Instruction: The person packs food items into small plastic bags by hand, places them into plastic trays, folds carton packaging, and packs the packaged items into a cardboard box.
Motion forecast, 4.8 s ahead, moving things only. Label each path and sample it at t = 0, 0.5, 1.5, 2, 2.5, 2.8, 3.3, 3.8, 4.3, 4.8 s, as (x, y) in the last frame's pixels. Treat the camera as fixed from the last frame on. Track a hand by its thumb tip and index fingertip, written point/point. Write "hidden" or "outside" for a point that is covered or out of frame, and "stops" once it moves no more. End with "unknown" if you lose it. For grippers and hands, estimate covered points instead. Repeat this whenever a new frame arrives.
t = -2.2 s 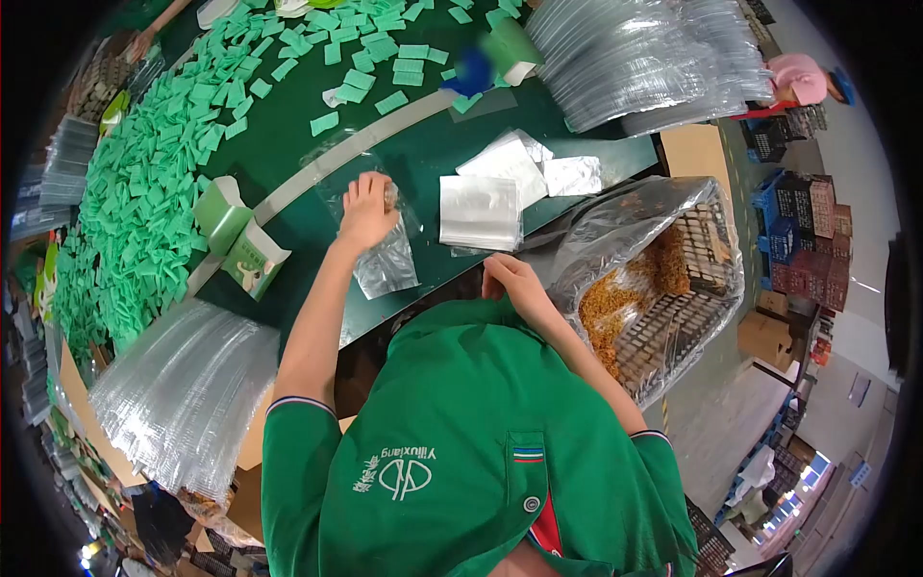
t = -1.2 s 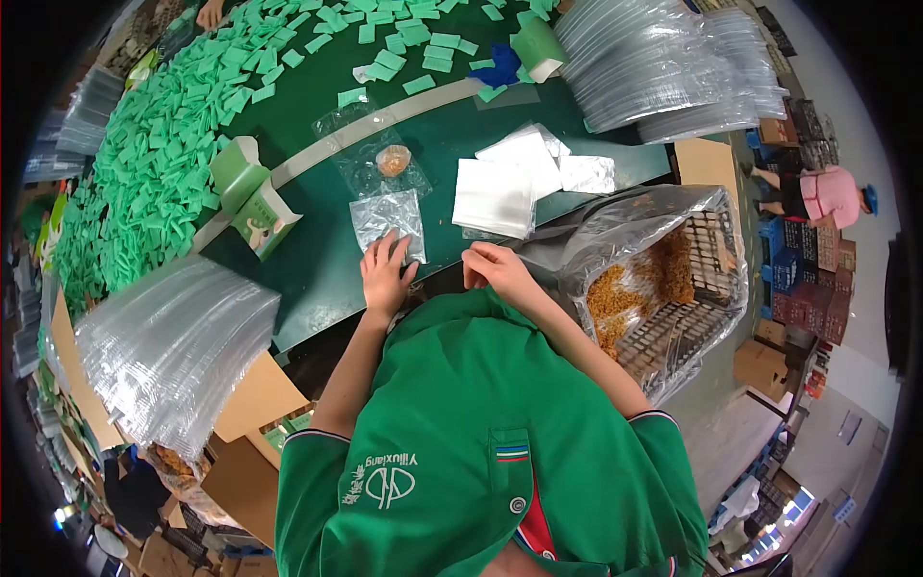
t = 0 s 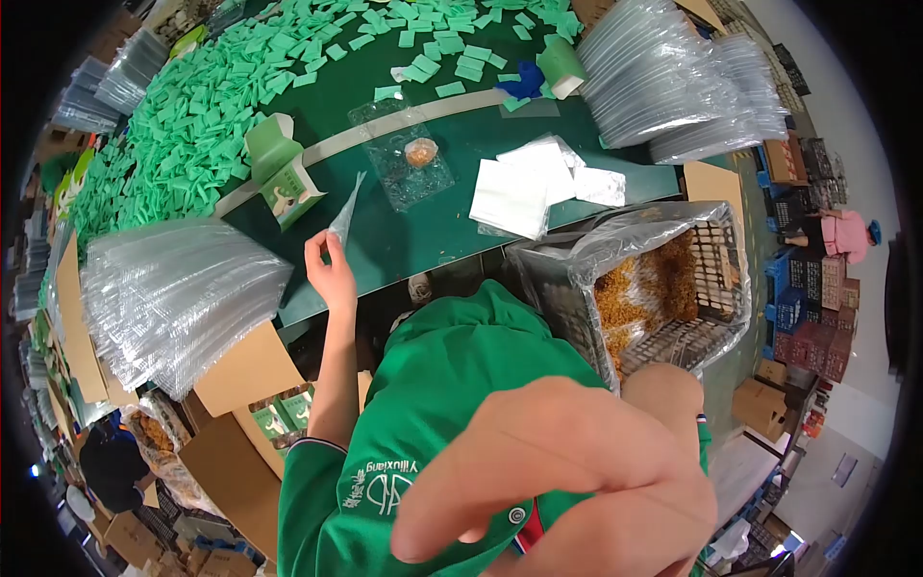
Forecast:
small clear plastic bag: (346, 212) (352, 213) (348, 229) (362, 227) (357, 286) (322, 313) (334, 294) (346, 291) (346, 302) (318, 289)
left hand: (330, 234)/(331, 235) (299, 225)/(309, 220) (303, 256)/(307, 242) (296, 244)/(285, 241) (354, 298)/(350, 299) (303, 319)/(309, 318) (291, 309)/(302, 309) (348, 328)/(339, 317) (361, 311)/(363, 305) (303, 283)/(319, 259)
right hand: (455, 528)/(420, 551) (422, 213)/(442, 143) (420, 208)/(406, 212) (421, 206)/(413, 197) (341, 264)/(337, 248) (321, 293)/(306, 273) (345, 255)/(343, 242) (346, 270)/(341, 260) (349, 310)/(357, 304) (346, 318)/(349, 315)

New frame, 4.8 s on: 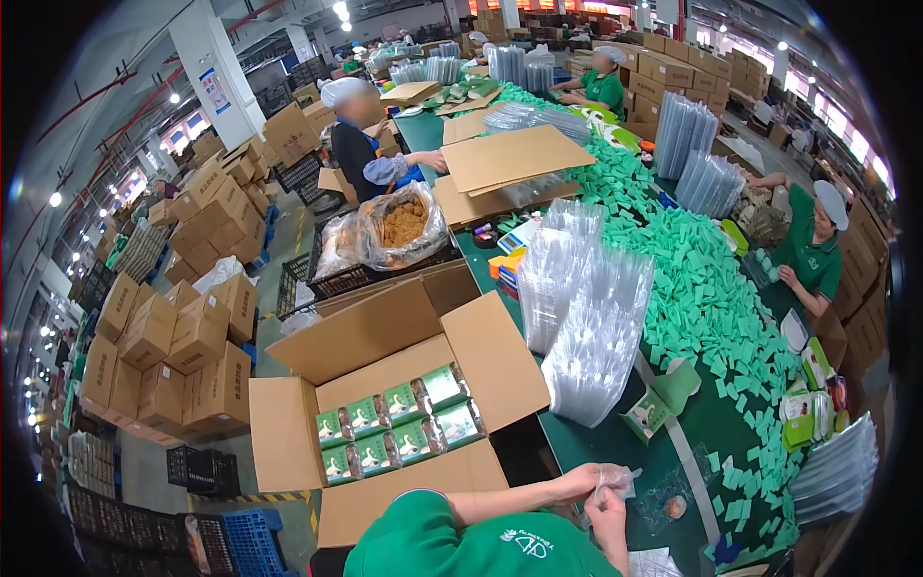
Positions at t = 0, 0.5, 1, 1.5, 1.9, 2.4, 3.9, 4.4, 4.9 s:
small clear plastic bag: (613, 483) (609, 490) (568, 469) (572, 472) (539, 472) (541, 493) (549, 465) (627, 510) outside
small clear plastic bag: hidden hidden hidden hidden hidden hidden (580, 483) (605, 558) outside
left hand: (618, 473)/(628, 477) (622, 475)/(623, 488) (558, 454)/(576, 479) (569, 452)/(582, 480) (541, 447)/(557, 473) (548, 483)/(545, 493) (558, 438)/(560, 475) (639, 496)/(627, 514) outside
right hand: (587, 501)/(591, 505) (575, 503)/(576, 513) (539, 494)/(544, 502) (544, 497)/(550, 506) (545, 501)/(548, 508) (537, 500)/(545, 509) (585, 486)/(590, 486) (622, 562)/(621, 560) outside

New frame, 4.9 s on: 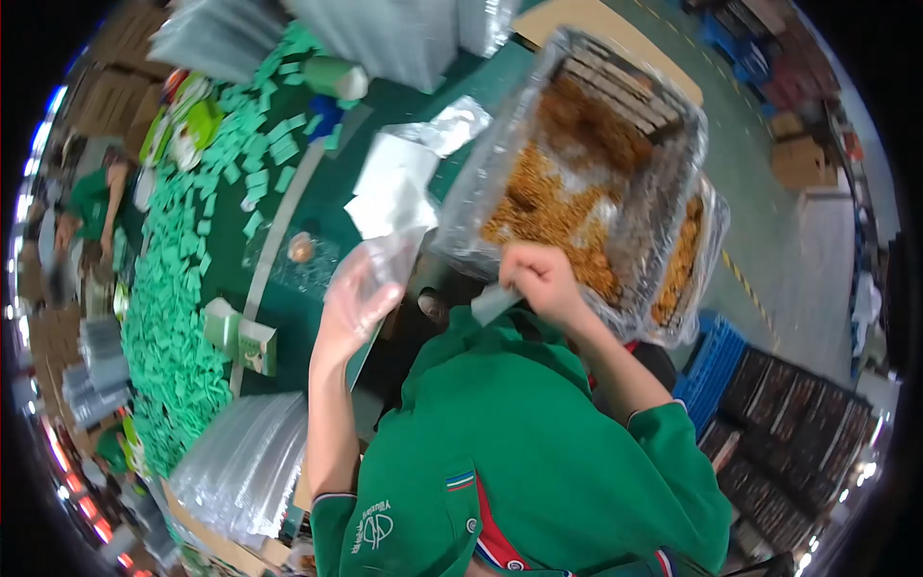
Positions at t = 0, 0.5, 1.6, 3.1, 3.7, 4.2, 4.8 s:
small clear plastic bag: (375, 276) (534, 225) (565, 90) (547, 223) (571, 235) (586, 233) (560, 219)
small clear plastic bag: (493, 301) (641, 284) hidden (574, 296) (587, 298) (615, 300) (607, 279)
brown husk-coated egg: hidden hidden hidden (555, 219) (582, 236) (605, 243) (560, 230)
left hand: (404, 289)/(391, 254) (554, 250)/(538, 230) (585, 103)/(572, 79) (539, 192)/(573, 197) (575, 228)/(596, 212) (596, 246)/(608, 210) (565, 243)/(565, 195)
right hand: (513, 274)/(509, 283) (663, 269)/(657, 274) (651, 272)/(654, 271) (578, 238)/(560, 243) (583, 238)/(570, 223) (619, 233)/(613, 236) (600, 209)/(595, 205)

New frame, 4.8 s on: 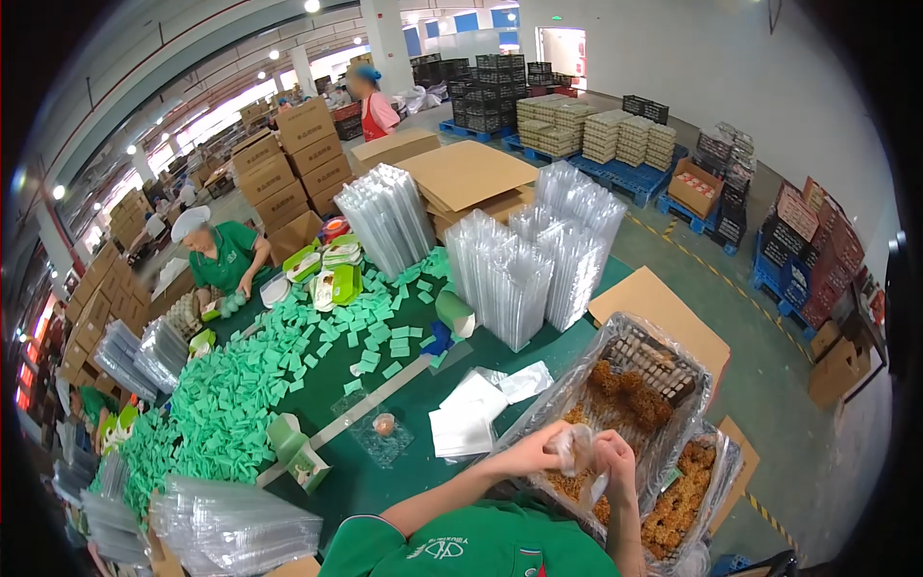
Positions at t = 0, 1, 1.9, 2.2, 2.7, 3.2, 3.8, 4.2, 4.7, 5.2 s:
small clear plastic bag: (571, 449) (504, 450) (451, 461) (435, 452) hidden hidden hidden hidden hidden hidden
small clear plastic bag: (594, 489) (518, 484) (481, 500) (464, 497) (441, 492) (459, 458) (406, 419) (426, 430) (433, 432) (436, 435)
brown husk-coated egg: (567, 452) (516, 451) (474, 471) (462, 460) (364, 429) (374, 433) stops
left hand: (570, 462)/(578, 435) (497, 447)/(501, 440) (441, 462)/(434, 462) (432, 457)/(431, 455) (364, 427)/(355, 426) (374, 429)/(364, 416) (384, 427)/(389, 434) (374, 430)/(400, 429) (408, 435)/(410, 428) (412, 438)/(408, 435)
right hand: (597, 444)/(595, 442) (526, 439)/(528, 439) (465, 446)/(448, 454) (438, 464)/(439, 439) (428, 464)/(431, 446) (459, 417)/(460, 412) (432, 407)/(424, 407) (460, 419)/(453, 421) (465, 434)/(465, 437) (460, 434)/(478, 438)

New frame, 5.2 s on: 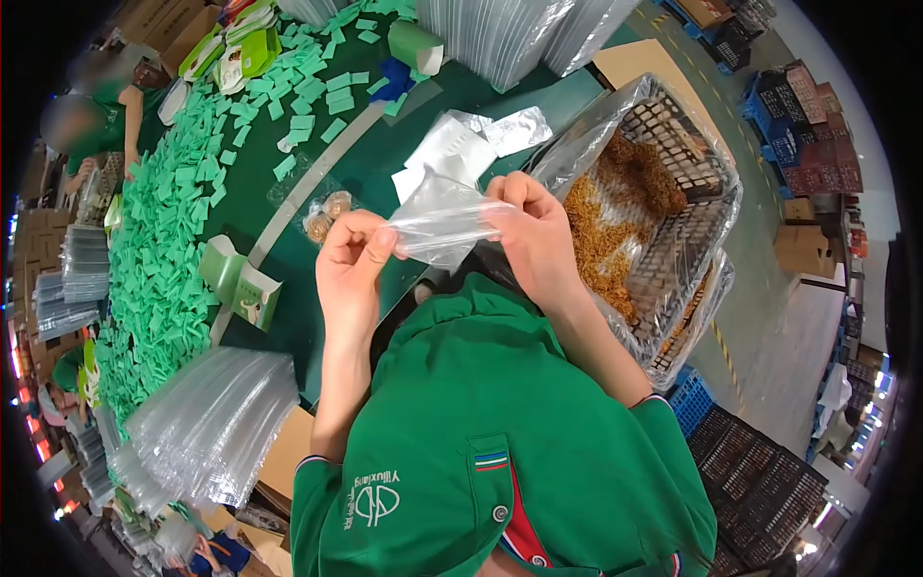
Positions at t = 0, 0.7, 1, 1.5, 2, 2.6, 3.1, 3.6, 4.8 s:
small clear plastic bag: (441, 225) (450, 236) (441, 241) (459, 268) (476, 323) (623, 210) (588, 217) (578, 224) (627, 252)
left hand: (396, 235)/(390, 232) (424, 212)/(423, 204) (410, 207)/(405, 205) (428, 232)/(419, 236) (465, 251)/(460, 249) (561, 299)/(575, 282) (564, 268)/(573, 258) (563, 263)/(572, 256) (618, 225)/(622, 222)
right hand: (485, 219)/(516, 224) (480, 239)/(501, 234) (536, 415)/(533, 419) (600, 555)/(630, 560) (496, 325)/(494, 305) (605, 191)/(594, 191) (573, 207)/(583, 204) (566, 224)/(565, 217) (636, 252)/(616, 231)

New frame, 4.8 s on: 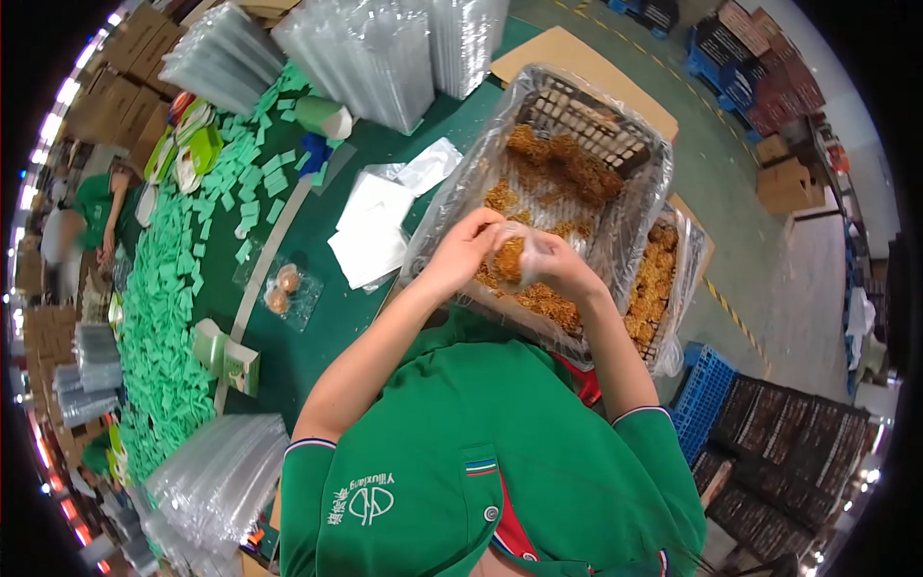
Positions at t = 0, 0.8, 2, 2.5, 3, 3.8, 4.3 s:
small clear plastic bag: (519, 257) (488, 207) (322, 299) hidden hidden hidden hidden
brown husk-coated egg: (511, 258) (497, 233) (310, 307) (294, 298) (285, 292) (291, 299) (291, 299)
small clear plastic bag: hidden hidden (349, 250) (349, 250) (349, 250) (369, 245) (291, 236)
left hand: (502, 233)/(509, 228) (419, 202)/(423, 204) (312, 291)/(324, 277) (307, 289)/(297, 277) (309, 302)/(300, 286) (347, 253)/(347, 252) (292, 261)/(297, 245)
right hand: (523, 254)/(505, 240) (502, 212)/(493, 197) (316, 291)/(302, 274) (350, 275)/(341, 253) (376, 264)/(369, 254) (378, 264)/(381, 260) (355, 237)/(361, 214)

